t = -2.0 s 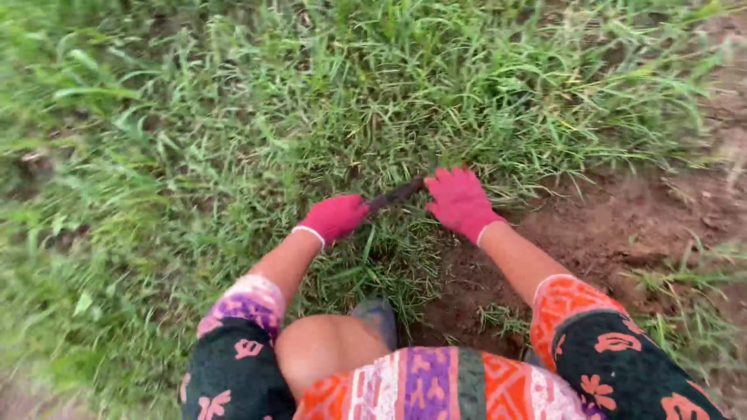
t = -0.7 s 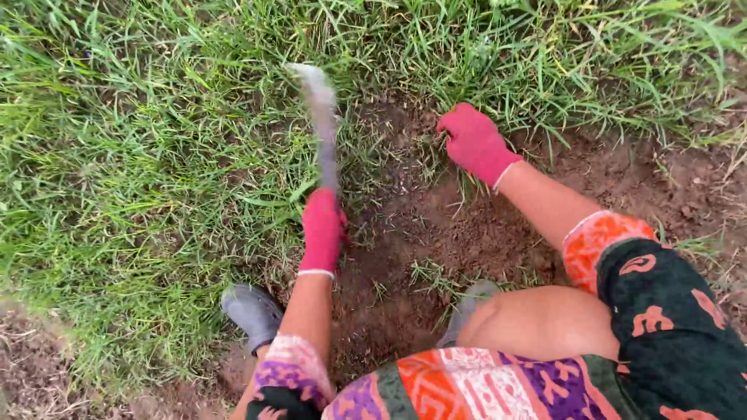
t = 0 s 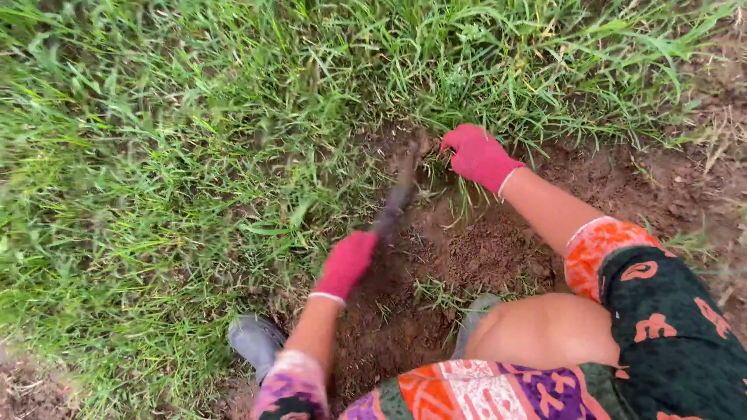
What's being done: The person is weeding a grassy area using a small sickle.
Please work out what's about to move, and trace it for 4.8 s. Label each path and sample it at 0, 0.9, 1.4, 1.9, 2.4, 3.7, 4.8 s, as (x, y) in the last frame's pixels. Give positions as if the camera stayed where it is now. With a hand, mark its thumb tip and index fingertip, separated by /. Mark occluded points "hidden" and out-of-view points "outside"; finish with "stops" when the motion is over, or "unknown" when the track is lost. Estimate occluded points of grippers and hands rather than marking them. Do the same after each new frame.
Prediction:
small curved metal sickle: (399, 196) (392, 219) (410, 180) (385, 227) (381, 216) (377, 186) (382, 174)
left hand: (376, 244)/(366, 251) (382, 246)/(380, 257) (405, 191)/(395, 207) (387, 237)/(385, 249) (387, 236)/(380, 251) (373, 261)/(371, 271) (376, 254)/(382, 272)
right hand: (454, 154)/(444, 150) (393, 190)/(395, 185) (409, 180)/(427, 173) (370, 219)/(386, 205) (374, 232)/(399, 203) (372, 258)/(384, 227) (373, 243)/(393, 215)

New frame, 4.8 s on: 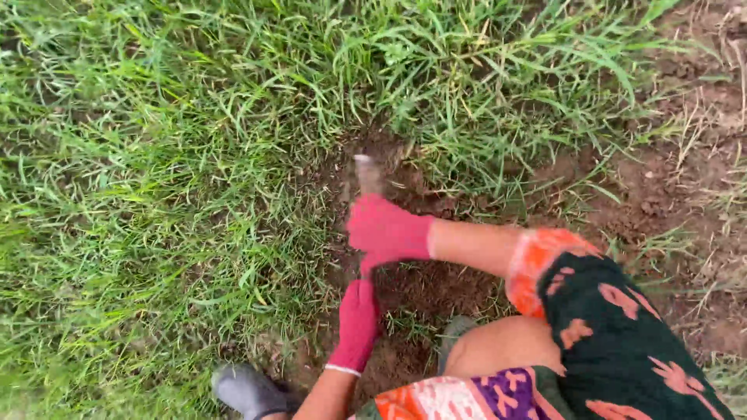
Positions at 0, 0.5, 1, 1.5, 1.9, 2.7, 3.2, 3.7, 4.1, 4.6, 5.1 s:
small curved metal sickle: (369, 190) (373, 175) (382, 178) (393, 179) (402, 179) (467, 223) (355, 197) (233, 103) (286, 70) (334, 118) (416, 195)
left hand: (370, 274)/(377, 289) (366, 256)/(365, 270) (376, 258)/(378, 272) (385, 259)/(381, 276) (387, 260)/(384, 268) (456, 233)/(435, 241) (358, 250)/(355, 259) (317, 171)/(320, 174) (341, 156)/(341, 160) (358, 181)/(365, 198) (391, 229)/(382, 241)
right hand: (366, 266)/(384, 234) (359, 257)/(382, 223) (369, 267)/(387, 227) (376, 268)/(402, 232) (372, 261)/(405, 228) (460, 230)/(498, 224) (436, 150)/(438, 124) (483, 175)/(494, 172) (502, 212)/(509, 215) (494, 206)/(494, 200) (538, 188)/(544, 184)

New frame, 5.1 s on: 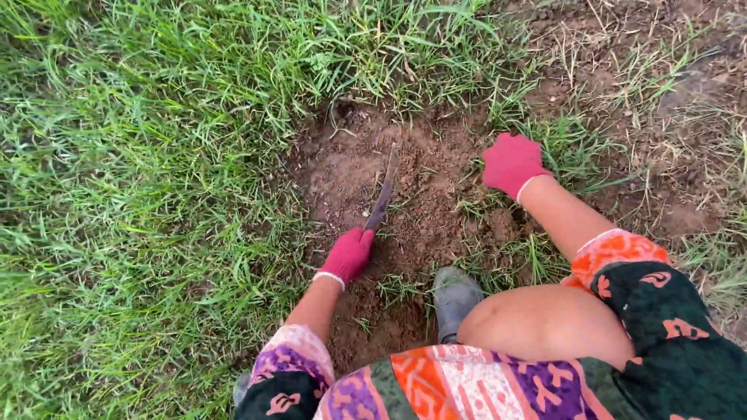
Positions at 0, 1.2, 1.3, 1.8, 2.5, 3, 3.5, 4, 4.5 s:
small curved metal sickle: (384, 195) (350, 143) (356, 153) (330, 168) (332, 161) (309, 150) (199, 155) (356, 197) (327, 191)
left hand: (368, 230)/(363, 245) (356, 192)/(359, 200) (359, 192)/(369, 198) (321, 216)/(322, 217) (326, 199)/(323, 208) (303, 209)/(303, 213) (270, 188)/(283, 200) (333, 221)/(325, 233) (299, 220)/(295, 231)
right hand: (491, 168)/(497, 164) (480, 150)/(487, 140) (512, 139)/(512, 117) (383, 176)/(387, 165) (366, 129)/(373, 134) (363, 139)/(372, 139) (371, 131)/(376, 132) (382, 125)/(386, 124) (466, 133)/(467, 138)

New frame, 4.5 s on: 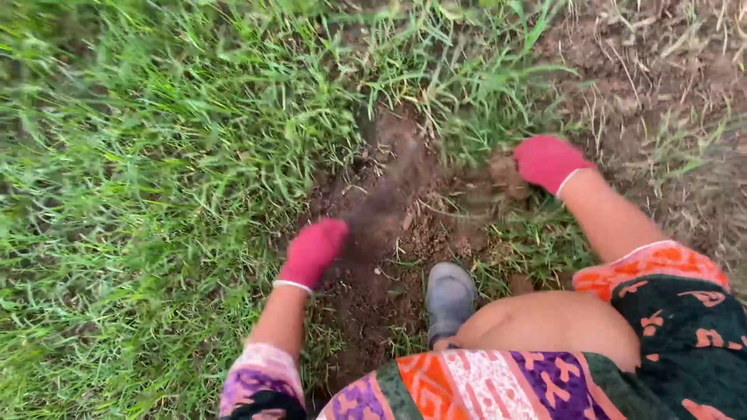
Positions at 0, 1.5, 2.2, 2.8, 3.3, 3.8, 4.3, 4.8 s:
small curved metal sickle: (376, 201) (348, 125) (333, 116) (307, 121) (385, 166) (393, 182) (386, 164) (375, 147)
left hand: (344, 227)/(335, 237) (338, 175)/(346, 184) (349, 195)/(346, 193) (329, 173)/(330, 160) (356, 189)/(356, 174) (376, 213)/(376, 198) (354, 183)/(350, 185) (348, 180)/(343, 188)
right hand: (525, 163)/(524, 168) (433, 174)/(458, 185) (386, 129)/(386, 126) (420, 113)/(419, 117) (450, 152)/(447, 155) (421, 161)/(422, 156) (432, 143)/(434, 137) (461, 187)/(468, 196)

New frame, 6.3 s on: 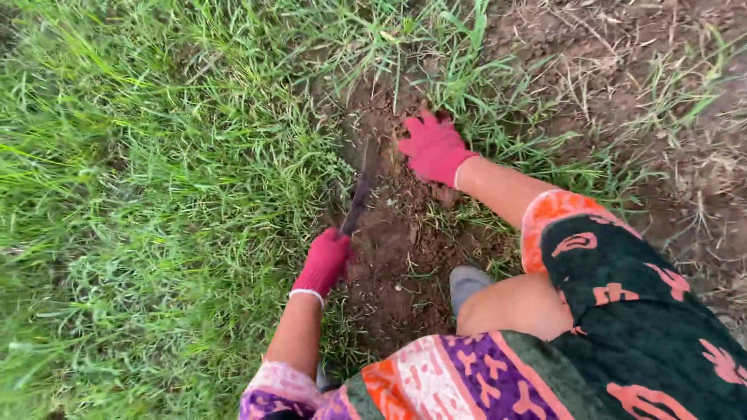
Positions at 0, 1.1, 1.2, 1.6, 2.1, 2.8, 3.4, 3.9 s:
small curved metal sickle: (361, 192) (254, 164) (256, 170) (373, 188) (396, 191) (286, 132) (340, 188) (394, 160)
left hand: (342, 235)/(344, 243) (302, 204)/(317, 218) (300, 201)/(316, 209) (353, 232)/(349, 244) (375, 215)/(367, 220) (333, 211)/(337, 208) (314, 230)/(312, 235) (359, 205)/(357, 216)
right hand: (412, 157)/(404, 147) (456, 154)/(441, 158) (460, 154)/(444, 159) (408, 159)/(394, 145) (434, 155)/(435, 155) (459, 162)/(467, 167) (432, 170)/(436, 169) (500, 189)/(503, 192)

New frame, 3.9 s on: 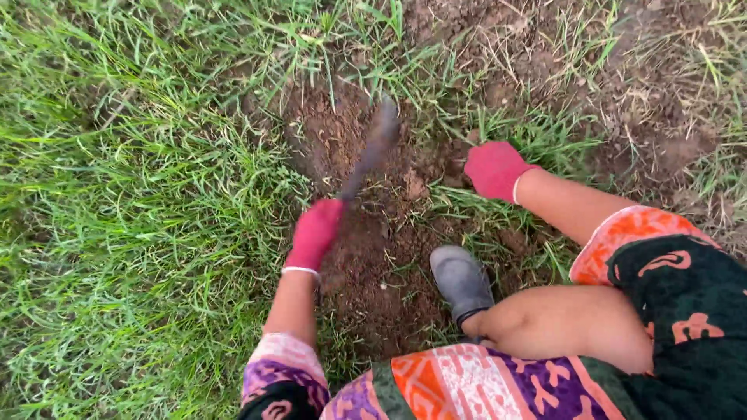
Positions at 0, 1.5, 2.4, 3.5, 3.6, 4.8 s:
small curved metal sickle: (369, 157) (399, 174) (429, 189) (428, 151) (416, 214) (346, 133)
left hand: (339, 209)/(339, 221) (377, 215)/(376, 221) (427, 194)/(415, 208) (410, 225)/(406, 231) (420, 227)/(413, 234) (333, 165)/(327, 177)
right hand: (481, 172)/(484, 174) (455, 216)/(458, 209) (432, 182)/(444, 181) (406, 204)/(420, 196) (415, 206)/(428, 198) (479, 178)/(483, 156)

